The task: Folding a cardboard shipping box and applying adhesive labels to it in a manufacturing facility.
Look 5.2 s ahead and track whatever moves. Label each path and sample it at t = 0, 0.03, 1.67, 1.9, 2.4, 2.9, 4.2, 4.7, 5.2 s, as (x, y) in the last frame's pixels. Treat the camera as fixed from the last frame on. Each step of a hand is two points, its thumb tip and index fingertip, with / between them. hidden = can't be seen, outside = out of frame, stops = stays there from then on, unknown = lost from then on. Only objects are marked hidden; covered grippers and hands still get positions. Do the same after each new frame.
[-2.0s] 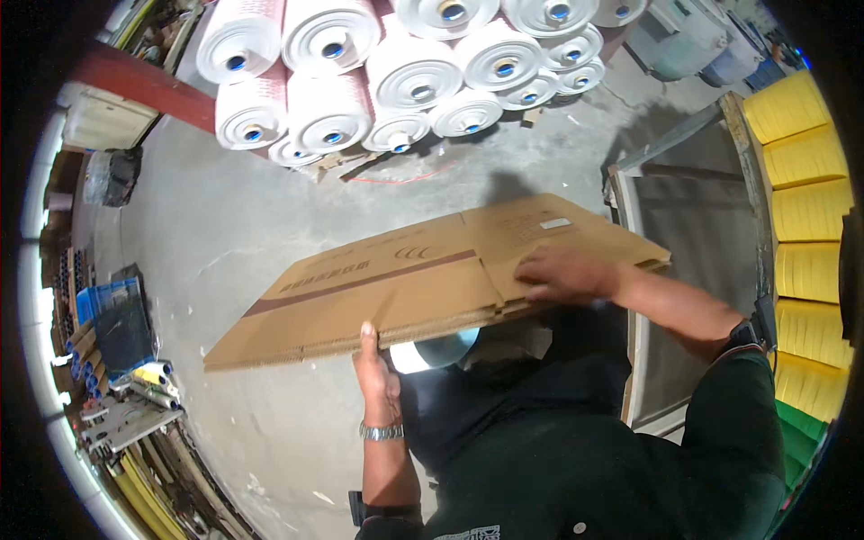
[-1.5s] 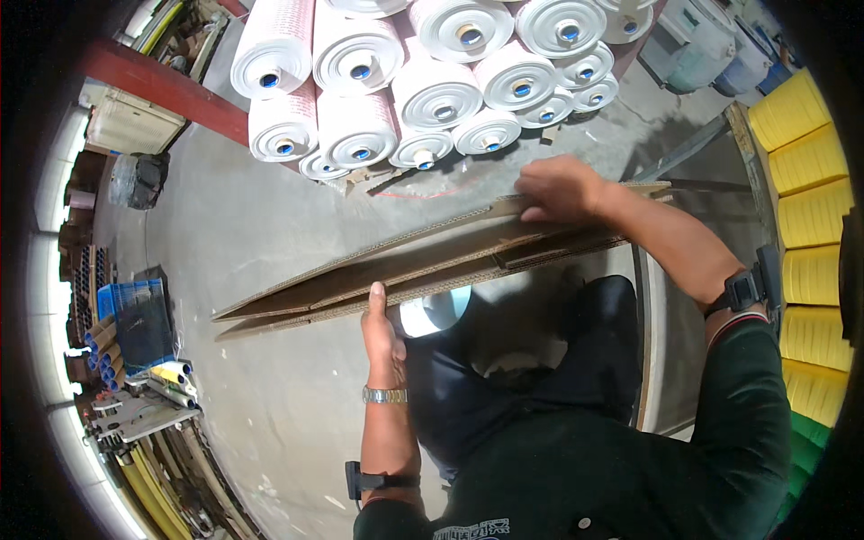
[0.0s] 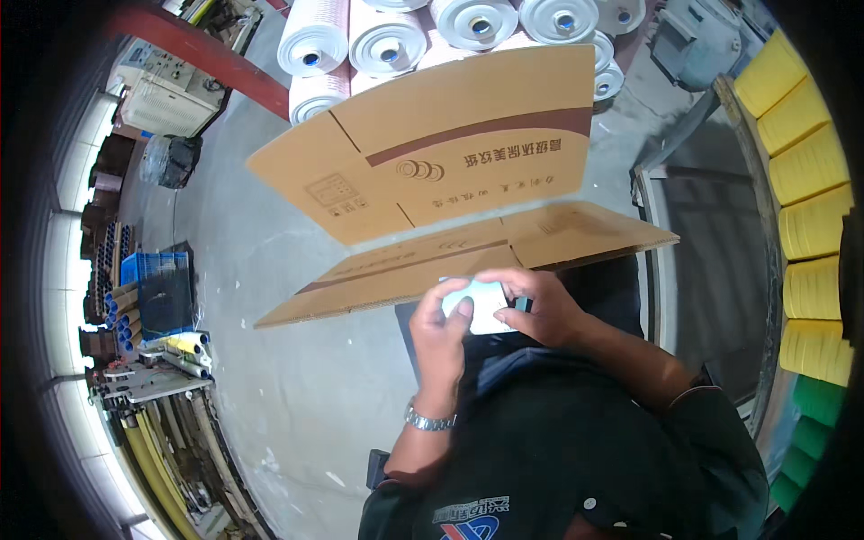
flattened brown cardboard box: (459, 256) (459, 256) (459, 256) (459, 256) (459, 256) (459, 256) (476, 262) (449, 220) (421, 154)
light blue label backing sheet: (475, 305) (475, 306) (452, 290) (455, 291) (455, 286) (454, 286) (460, 286) (442, 283) (444, 274)
small white adhesive label: hidden hidden (580, 203) (587, 221) (583, 223) (582, 225) (579, 201) hidden hidden
left hand: (464, 300)/(460, 284) (464, 300)/(462, 286) (433, 289)/(439, 287) (433, 292)/(436, 292) (435, 285)/(436, 287) (435, 286)/(435, 287) (441, 288)/(445, 281) (415, 300)/(417, 292) (444, 311)/(446, 302)
right hand: (501, 314)/(486, 264) (501, 317)/(484, 272) (584, 190)/(587, 193) (591, 218)/(592, 218) (590, 223)/(590, 223) (589, 222)/(591, 219) (530, 284)/(521, 266) (520, 202)/(521, 178) (490, 91)/(482, 60)

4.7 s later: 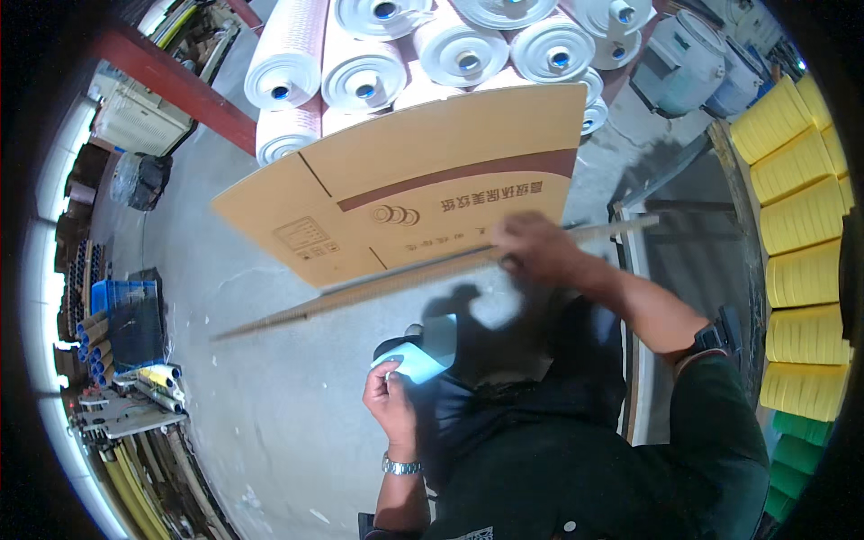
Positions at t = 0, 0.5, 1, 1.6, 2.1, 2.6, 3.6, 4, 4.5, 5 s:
flattened brown cardboard box: (425, 274) (393, 198) (392, 207) (392, 207) (392, 207) hidden hidden hidden hidden hidden
light blue label backing sheet: (424, 355) (423, 338) (428, 333) (281, 457) outside outside outside outside outside outside
left hand: (397, 373)/(399, 366) (426, 376)/(427, 368) (428, 363)/(430, 354) (278, 472)/(266, 461) outside outside outside outside outside outside
right hand: (505, 269)/(506, 243) (472, 137)/(464, 102) (473, 175)/(459, 149) (426, 325)/(403, 305) outside/(221, 537) outside outside outside outside outside

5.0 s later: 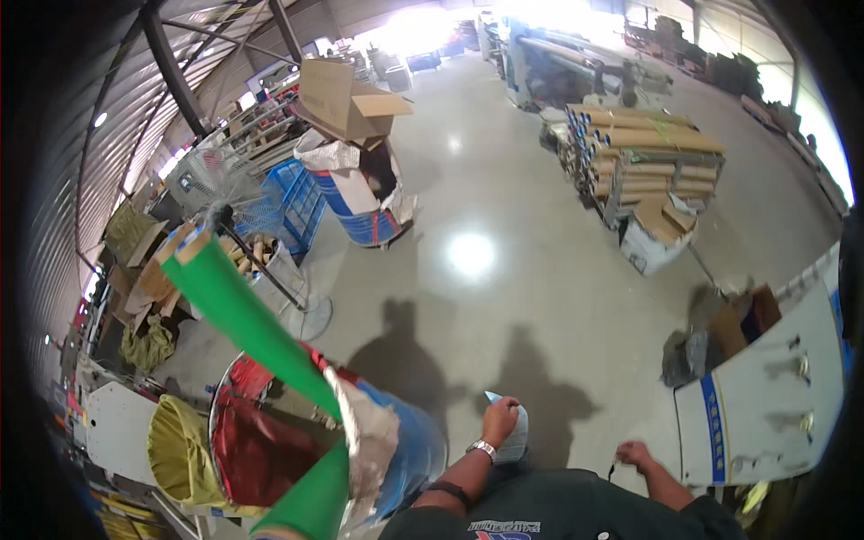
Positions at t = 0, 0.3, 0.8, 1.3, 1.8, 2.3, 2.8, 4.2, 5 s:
light blue label backing sheet: (513, 432) (484, 337) (446, 353) (399, 278) (409, 259) (419, 241) hidden (545, 207) (552, 202)
brown cardboard box with loose flaps: (346, 104) (346, 104) (346, 104) (346, 104) (353, 103) (377, 96) (396, 94) (482, 166) (486, 160)
left hand: (511, 409)/(513, 405) (479, 326)/(481, 326) (426, 338)/(426, 341) (390, 277)/(391, 277) (449, 307)/(444, 309) (408, 241)/(409, 243) (411, 162)/(412, 164) (544, 201)/(546, 203) (547, 197)/(548, 203)
right hand: (617, 450)/(615, 452) (625, 426)/(624, 427) (510, 181)/(512, 181) (375, 111)/(376, 103) (340, 112)/(344, 113) (399, 62)/(395, 64) (434, 43)/(428, 46) (418, 140)/(422, 146) (427, 150)/(433, 156)

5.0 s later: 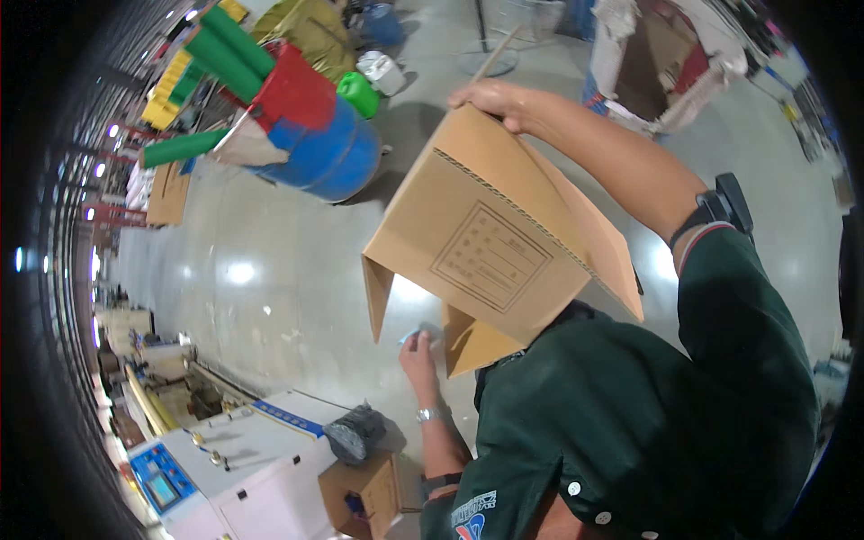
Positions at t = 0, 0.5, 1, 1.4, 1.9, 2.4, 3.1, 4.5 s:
light blue label backing sheet: (412, 336) (340, 350) (331, 428) hidden hidden hidden (146, 275) (144, 222)
brown cardboard box with loose flaps: (493, 236) (377, 306) (305, 348) (253, 337) (209, 338) (165, 318) (145, 264) (126, 218)
left hand: (421, 333)/(424, 333) (312, 363)/(315, 352) (328, 393)/(329, 392) (272, 367)/(274, 367) (240, 375)/(242, 374) (193, 323)/(194, 322) (149, 270)/(150, 270) (138, 222)/(142, 221)
right hand: (445, 103)/(447, 118) (354, 180)/(360, 193) (285, 232)/(288, 242) (236, 244)/(238, 254) (196, 259)/(201, 267) (157, 278)/(150, 273) (142, 245)/(143, 243) (119, 208)/(118, 209)

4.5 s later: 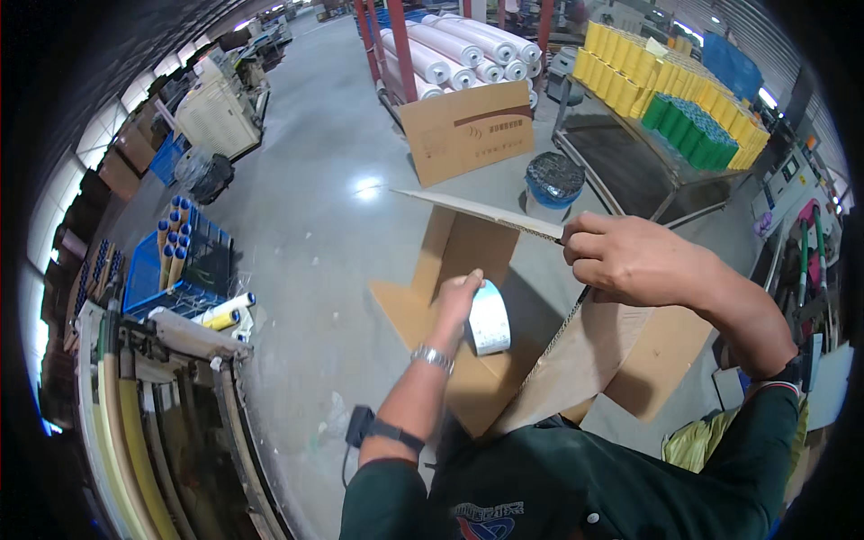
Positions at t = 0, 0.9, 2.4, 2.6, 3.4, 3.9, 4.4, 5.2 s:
light blue label backing sheet: (489, 320) (425, 141) (394, 117) (390, 138) (404, 143) (412, 140) (429, 135) (433, 134)
brown cardboard box with loose flaps: (527, 317) (509, 152) (476, 81) (474, 92) (485, 105) (494, 99) (496, 101) (498, 113)
left hand: (474, 269)/(483, 285) (401, 130)/(405, 135) (364, 100)/(367, 100) (363, 122)/(365, 122) (390, 134)/(395, 139) (399, 132)/(403, 135) (414, 127)/(418, 129) (419, 123)/(423, 128)
right hand: (599, 290)/(598, 279) (610, 89)/(608, 80) (547, 66)/(547, 61) (547, 72)/(548, 67) (559, 89)/(555, 84) (549, 75)/(549, 76) (539, 76)/(538, 78) (541, 97)/(540, 96)

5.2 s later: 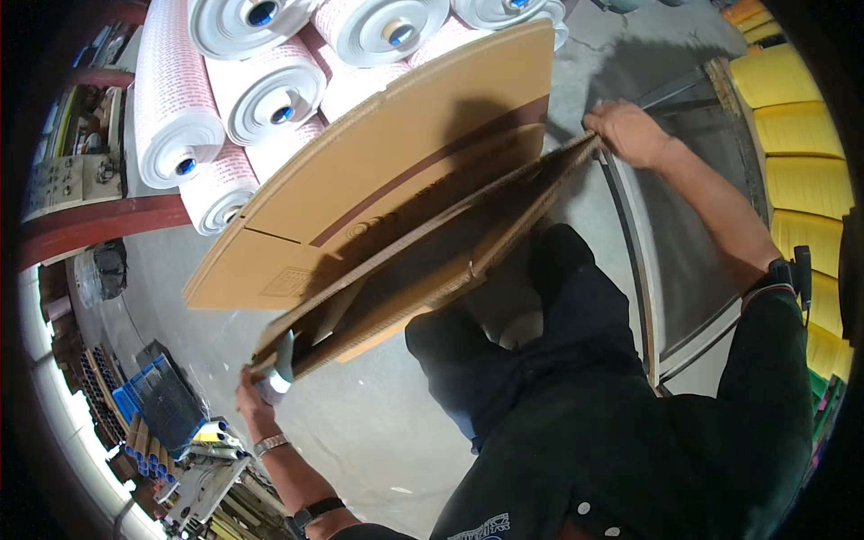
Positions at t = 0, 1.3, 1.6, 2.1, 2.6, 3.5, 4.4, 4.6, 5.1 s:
light blue label backing sheet: (281, 367) (404, 347) (412, 337) (446, 329) (470, 371) (494, 368) (486, 354) (483, 354) (477, 350)
brown cardboard box with loose flaps: (425, 256) (461, 283) stops
left hand: (242, 367)/(255, 374) (383, 338)/(386, 333) (380, 323)/(382, 314) (445, 338)/(431, 317) (452, 370)/(438, 346) (474, 364)/(480, 342) (456, 342)/(456, 331) (453, 348)/(454, 336) (453, 348)/(452, 339)
right hand: (603, 139)/(597, 128) (569, 274)/(571, 268) (568, 277)/(572, 270) (496, 316)/(476, 281) (501, 372)/(482, 344) (521, 357)/(525, 348) (534, 155)/(532, 150) (544, 166)/(541, 162) (540, 165)/(541, 162)

